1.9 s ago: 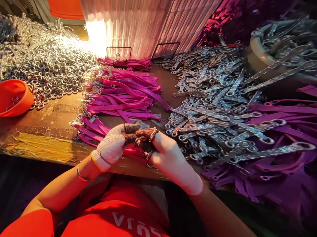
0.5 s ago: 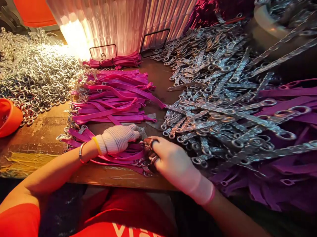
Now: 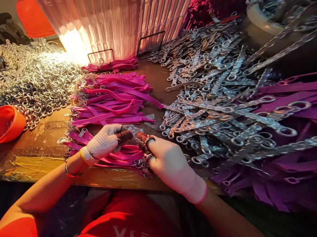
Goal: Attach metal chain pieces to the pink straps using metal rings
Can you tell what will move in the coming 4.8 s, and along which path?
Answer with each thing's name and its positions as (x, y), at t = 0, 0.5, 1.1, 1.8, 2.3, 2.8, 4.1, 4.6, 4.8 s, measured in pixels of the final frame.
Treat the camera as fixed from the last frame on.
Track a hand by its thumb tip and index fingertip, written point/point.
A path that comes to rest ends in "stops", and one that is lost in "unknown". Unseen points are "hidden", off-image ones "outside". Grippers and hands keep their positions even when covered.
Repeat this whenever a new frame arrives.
pink strap: (105, 124) (106, 129) (111, 133) (130, 129) (126, 129) stops
pink strap: (139, 94) (139, 94) (139, 94) (139, 94) (142, 94) (132, 96) stops
silver metal chain piece: (141, 143) (139, 142) (141, 146) (170, 136) (167, 140) stops
silver metal chain piece: hidden hidden hidden hidden (173, 102) (128, 142) (138, 151) (145, 146) (147, 148)
left hand: (134, 133)/(128, 141) (129, 148)/(130, 151) (129, 154)/(128, 160) (121, 132)/(123, 128) (124, 139)/(121, 126) (122, 145)/(117, 129) (135, 140)/(137, 136) (136, 136)/(140, 133) (111, 132)/(116, 130)
right hand: (152, 152)/(144, 152) (150, 151)/(145, 153) (149, 155)/(147, 152) (165, 121)/(166, 121) (171, 104)/(162, 99) (133, 147)/(119, 132) (135, 156)/(135, 163) (146, 152)/(145, 161) (147, 151)/(145, 160)

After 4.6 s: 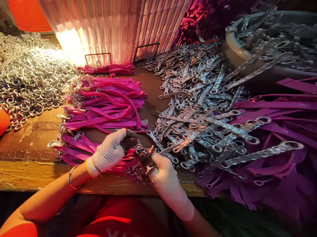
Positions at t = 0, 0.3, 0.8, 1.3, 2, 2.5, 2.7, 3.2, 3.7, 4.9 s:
pink strap: hidden hidden hidden (114, 125) (95, 133) (97, 136) (98, 136) (100, 137) (104, 147) hidden
silver metal chain piece: (140, 151) (142, 154) (133, 147) (132, 149) (124, 154) (128, 153) (127, 151) (128, 150) (141, 155) hidden
bundle of pink straps with chains: (121, 165) (121, 165) (109, 159) (109, 163) (109, 163) hidden hidden hidden (106, 160) (112, 160)
left hand: (132, 142)/(136, 139) (105, 136)/(111, 133) (78, 147)/(88, 145) (117, 115)/(122, 109) (117, 150)/(109, 163) (121, 156)/(118, 162) (119, 157)/(117, 163) (114, 165)/(115, 168) (79, 142)/(80, 136) (92, 162)/(104, 146)
right hand: (141, 157)/(139, 167) (142, 157)/(139, 166) (143, 158)/(134, 154) (144, 161)/(136, 158) (132, 160)/(124, 158) (134, 159)/(125, 147) (136, 157)/(129, 151) (135, 165)/(135, 164) (145, 162)/(144, 156) (132, 157)/(130, 146)

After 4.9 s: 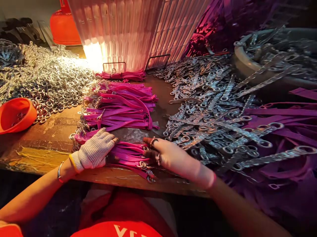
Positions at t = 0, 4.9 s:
bundle of pink straps with chains: (124, 156) (90, 151)
left hand: (106, 156)/(118, 142) (110, 109)/(111, 114)
right hand: (145, 154)/(141, 144) (161, 105)/(150, 103)

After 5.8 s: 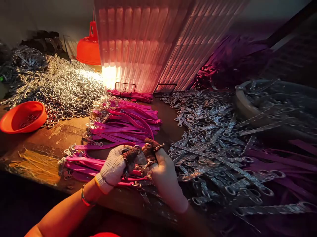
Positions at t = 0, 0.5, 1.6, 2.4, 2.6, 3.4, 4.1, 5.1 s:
pink strap: (140, 119) (140, 119) (145, 120) (126, 140) (125, 141) (117, 158) hidden hidden
silver metal chain piece: (147, 155) (140, 160) (159, 169) (142, 166) (142, 163) (155, 164) (153, 164) hidden
silver metal chain piece: hidden hidden hidden hidden hidden hidden (153, 152) (143, 156)
left hand: (138, 149)/(138, 158) (140, 152)/(136, 162) (161, 145)/(157, 146) (136, 170)/(133, 174) (136, 167)/(133, 173) unknown
right hand: (146, 154)/(143, 141) (146, 164)/(136, 156) (167, 182)/(158, 178) (152, 176)/(143, 174) (151, 177)/(142, 169) (162, 180)/(157, 179) (157, 153)/(148, 145) (150, 167)/(140, 153)

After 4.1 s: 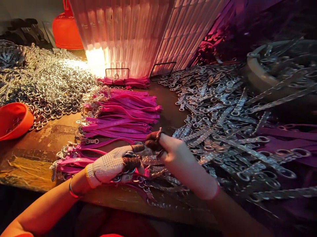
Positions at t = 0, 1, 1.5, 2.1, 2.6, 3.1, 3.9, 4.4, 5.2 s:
pink strap: (111, 140) (111, 140) (104, 144) (93, 150) (92, 148) (96, 147) stops
silver metal chain piece: (151, 146) (139, 154) (141, 154) (148, 152) (145, 157) (145, 153) (153, 165) (164, 161) hidden
handful of metal rings: (126, 172) (122, 169) (123, 170) hidden hidden hidden hidden (126, 158) (123, 177)
left hand: (145, 161)/(151, 153) (136, 156)/(131, 164) (136, 147)/(133, 157) (131, 147)/(133, 147) (136, 152)/(132, 161) (134, 157)/(133, 162) (137, 156)/(135, 161) (131, 137)/(143, 149) (142, 160)/(138, 169)
right hand: (157, 146)/(146, 138) (150, 162)/(137, 148) (142, 163)/(139, 167) (154, 171)/(146, 168) (152, 167)/(143, 165) (151, 162)/(141, 154) (152, 167)/(153, 165) unknown

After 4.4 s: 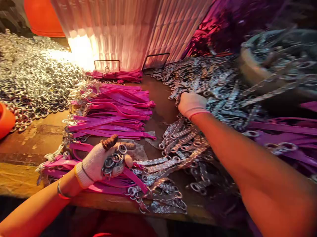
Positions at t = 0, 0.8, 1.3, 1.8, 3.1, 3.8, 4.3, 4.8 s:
pink strap: hidden hidden hidden hidden (105, 132) (110, 136) (99, 151) (89, 150)
silver metal chain piece: hidden (122, 170) (125, 166) (130, 171) (123, 168) (129, 173) (140, 171) (157, 167)
handful of metal rings: (114, 161) (111, 182) (113, 184) (115, 179) hidden hidden hidden (111, 179)
left hand: (119, 138)/(133, 149) (129, 163)/(127, 172) (127, 167)/(123, 178) (131, 163)/(123, 170) (117, 160)/(115, 167) (117, 172)/(121, 180) unknown

